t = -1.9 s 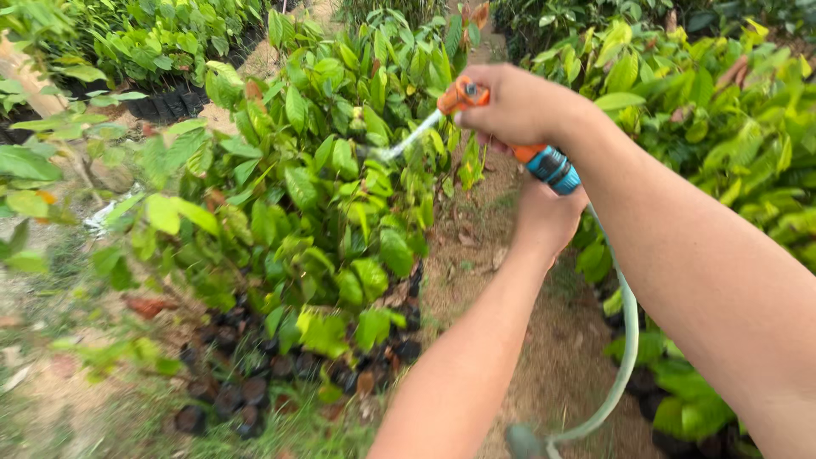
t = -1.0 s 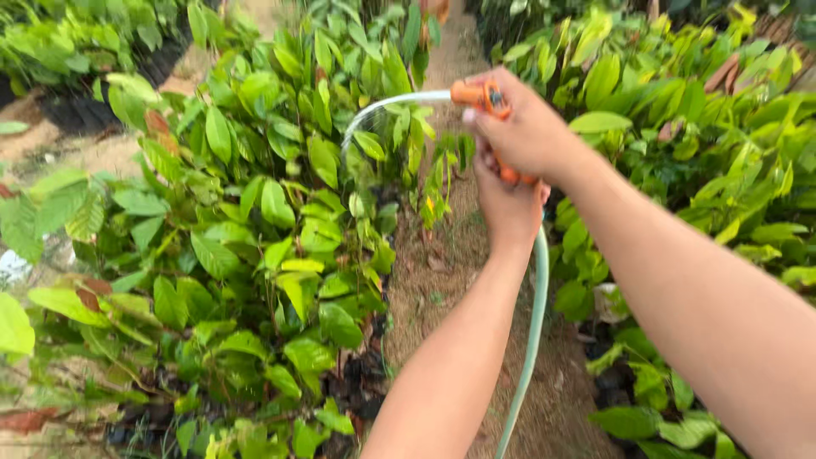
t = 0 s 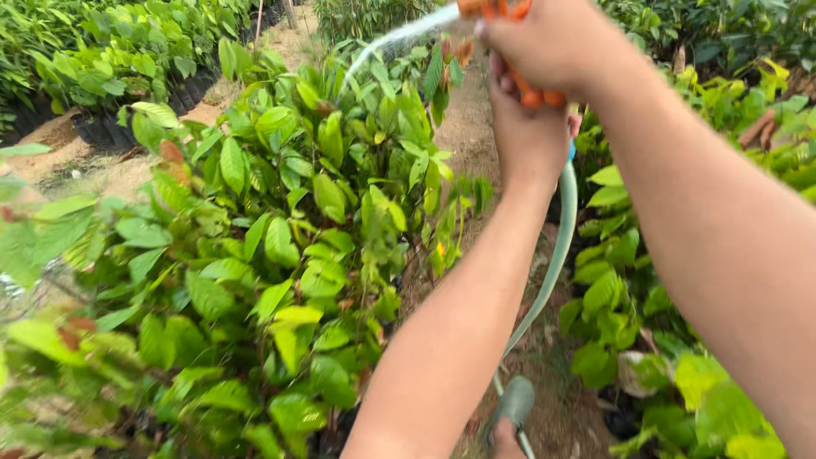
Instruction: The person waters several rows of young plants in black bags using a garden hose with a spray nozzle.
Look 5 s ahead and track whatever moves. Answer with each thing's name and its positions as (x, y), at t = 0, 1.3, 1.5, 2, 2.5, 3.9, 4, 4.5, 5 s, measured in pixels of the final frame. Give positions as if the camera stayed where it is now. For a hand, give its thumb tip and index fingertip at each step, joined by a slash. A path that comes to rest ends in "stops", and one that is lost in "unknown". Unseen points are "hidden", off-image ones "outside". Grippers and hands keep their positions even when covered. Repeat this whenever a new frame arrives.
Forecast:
orange spray nozzle with green garden hose: (523, 48) (516, 29) outside (529, 34) (553, 48) (542, 68) (543, 66) (541, 59) (542, 74)
left hand: (565, 75)/(517, 37) (543, 51)/(513, 39) (538, 7)/outside (551, 50)/(530, 53) (576, 64)/(545, 61) (558, 81)/(533, 76) (544, 66)/(523, 69) (555, 45)/(521, 53) (555, 63)/(529, 62)
right hand: (493, 35)/(490, 49) (495, 13)/outside outside (514, 25)/(512, 23) (541, 38)/(539, 36) (530, 60)/(526, 55) (528, 61)/(523, 56) (527, 53)/(523, 47) (530, 68)/(528, 60)

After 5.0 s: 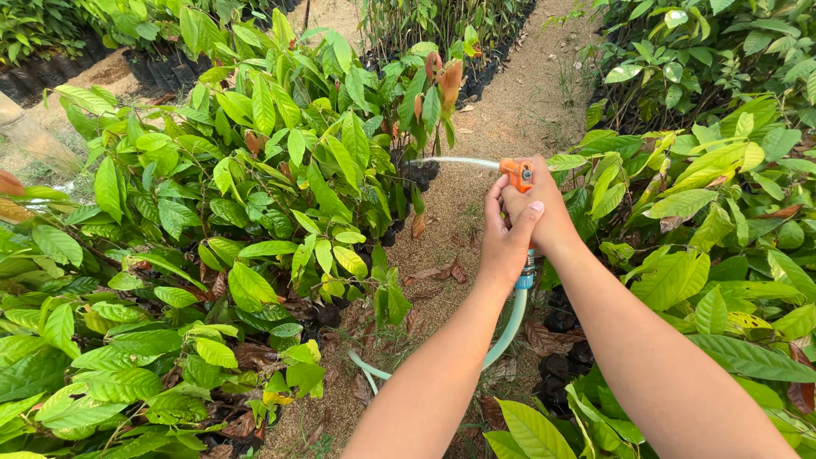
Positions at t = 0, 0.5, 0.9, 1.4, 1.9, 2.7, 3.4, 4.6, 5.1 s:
orange spray nozzle with green garden hose: (520, 207) (511, 207) (436, 187) (336, 177) (307, 188) (270, 199) (286, 197) (273, 214) (283, 232)
left hand: (538, 205)/(508, 175) (533, 218)/(495, 181) (460, 202)/(416, 161) (345, 195)/(313, 146) (305, 207)/(288, 155) (273, 198)/(236, 177) (283, 200)/(260, 173) (279, 211)/(244, 192) (275, 221)/(249, 216)
right hand: (505, 186)/(512, 168) (495, 188)/(501, 166) (419, 174)/(423, 139) (314, 159)/(320, 123) (290, 168)/(302, 132) (247, 198)/(244, 165) (268, 191)/(270, 158) (245, 213)/(244, 182) (263, 237)/(258, 212)

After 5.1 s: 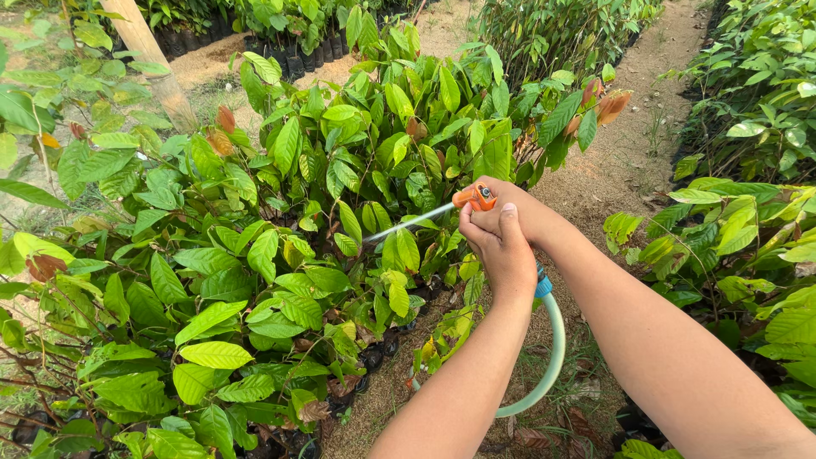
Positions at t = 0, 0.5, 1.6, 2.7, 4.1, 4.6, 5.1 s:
orange spray nozzle with green garden hose: (492, 218) (504, 211) (520, 214) (538, 205) (479, 145) (436, 150) (420, 153)
left hand: (508, 206)/(466, 202) (515, 208)/(485, 195) (533, 215)/(505, 200) (548, 212)/(527, 184) (485, 153)/(467, 127) (444, 150)/(410, 133) (420, 152)/(393, 131)
right hand: (471, 220)/(462, 201) (483, 210)/(482, 185) (500, 213)/(502, 189) (522, 196)/(529, 168) (462, 137)/(476, 100) (414, 153)/(413, 116) (401, 155)/(400, 122)

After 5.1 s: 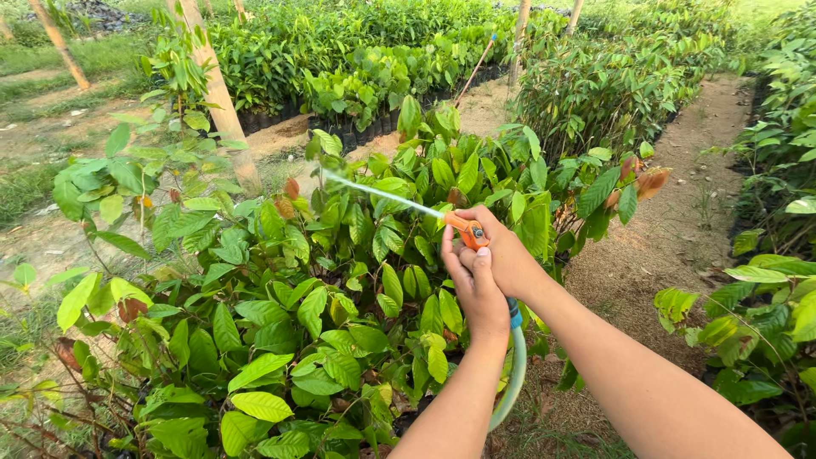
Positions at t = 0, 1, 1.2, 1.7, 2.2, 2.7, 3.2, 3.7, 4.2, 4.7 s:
orange spray nozzle with green garden hose: (479, 250) (571, 316) (578, 335) (614, 369) (637, 395) (634, 399) (634, 421) (600, 434) outside outside
left hand: (481, 251)/(451, 226) (569, 319)/(565, 291) (575, 333)/(573, 304) (611, 372)/(611, 346) (635, 396)/(632, 365) (637, 402)/(613, 369) (637, 420)/(605, 388) (603, 443)/(577, 403) outside/(573, 442) outside
right hand: (461, 252)/(458, 219) (557, 307)/(573, 276) (560, 323)/(577, 293) (597, 360)/(619, 333) (618, 380)/(640, 353) (611, 391)/(617, 356) (606, 415)/(603, 378) (577, 433)/(589, 389) outside/(594, 437) outside

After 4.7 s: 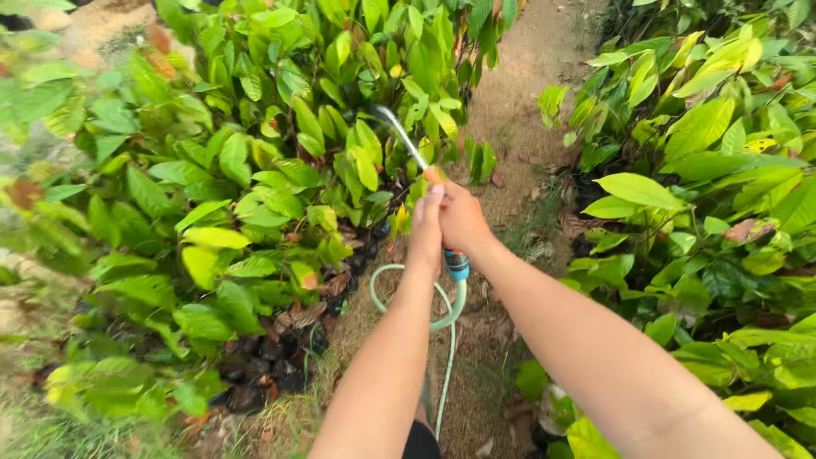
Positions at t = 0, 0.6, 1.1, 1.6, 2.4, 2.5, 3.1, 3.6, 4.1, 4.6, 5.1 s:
orange spray nozzle with green garden hose: (442, 207) (353, 209) (249, 252) (245, 269) (275, 251) (277, 242) (280, 228) (278, 230) (274, 223) (279, 218) (279, 214)
left hand: (434, 189)/(447, 196) (338, 188)/(360, 191) (236, 242)/(266, 238) (228, 258)/(258, 251) (252, 237)/(288, 233) (255, 231)/(292, 226) (265, 218)/(296, 221) (257, 219)/(291, 216) (247, 211)/(287, 204) (255, 206)/(293, 201) (252, 203)/(294, 197)
right hand: (428, 197)/(430, 187) (335, 200)/(346, 195) (238, 251)/(248, 245) (225, 273)/(234, 263) (260, 249)/(274, 244) (260, 241)/(276, 236) (263, 224)/(277, 215) (257, 225)/(269, 217) (251, 215)/(266, 205) (255, 212)/(268, 198) (258, 212)/(271, 191)

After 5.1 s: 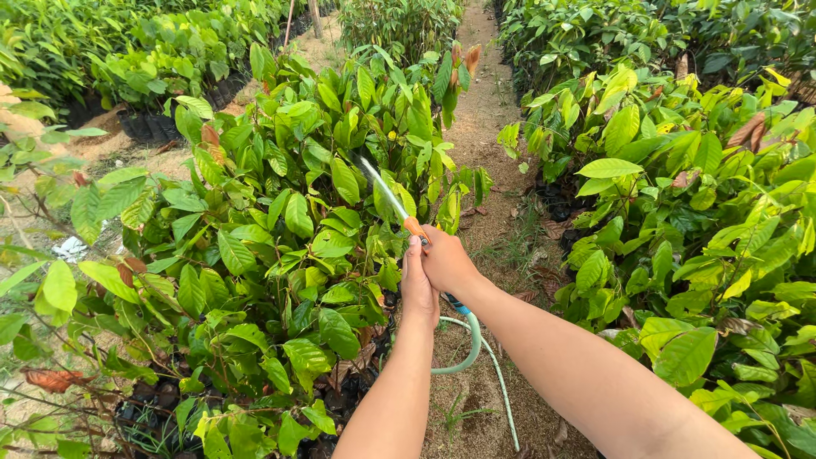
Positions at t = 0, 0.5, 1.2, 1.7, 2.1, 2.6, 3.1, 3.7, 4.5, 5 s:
orange spray nozzle with green garden hose: (427, 247) (428, 248) (427, 249) (426, 252) (424, 259) (427, 247) (411, 245) (369, 276) (347, 311) (345, 313)
left hand: (410, 240)/(424, 235) (411, 241)/(427, 235) (412, 242)/(424, 237) (410, 245)/(422, 240) (409, 253)/(423, 247) (399, 266)/(399, 261) (393, 269)/(399, 262) (400, 256)/(379, 242) (398, 270)/(390, 281) (406, 278)/(396, 290)
right hand: (414, 247)/(414, 230) (413, 247)/(413, 234) (413, 249)/(414, 236) (411, 251)/(413, 239) (410, 261)/(408, 248) (417, 251)/(410, 228) (400, 254)/(390, 240) (353, 286)/(335, 269) (338, 314)/(309, 315) (333, 318)/(309, 314)

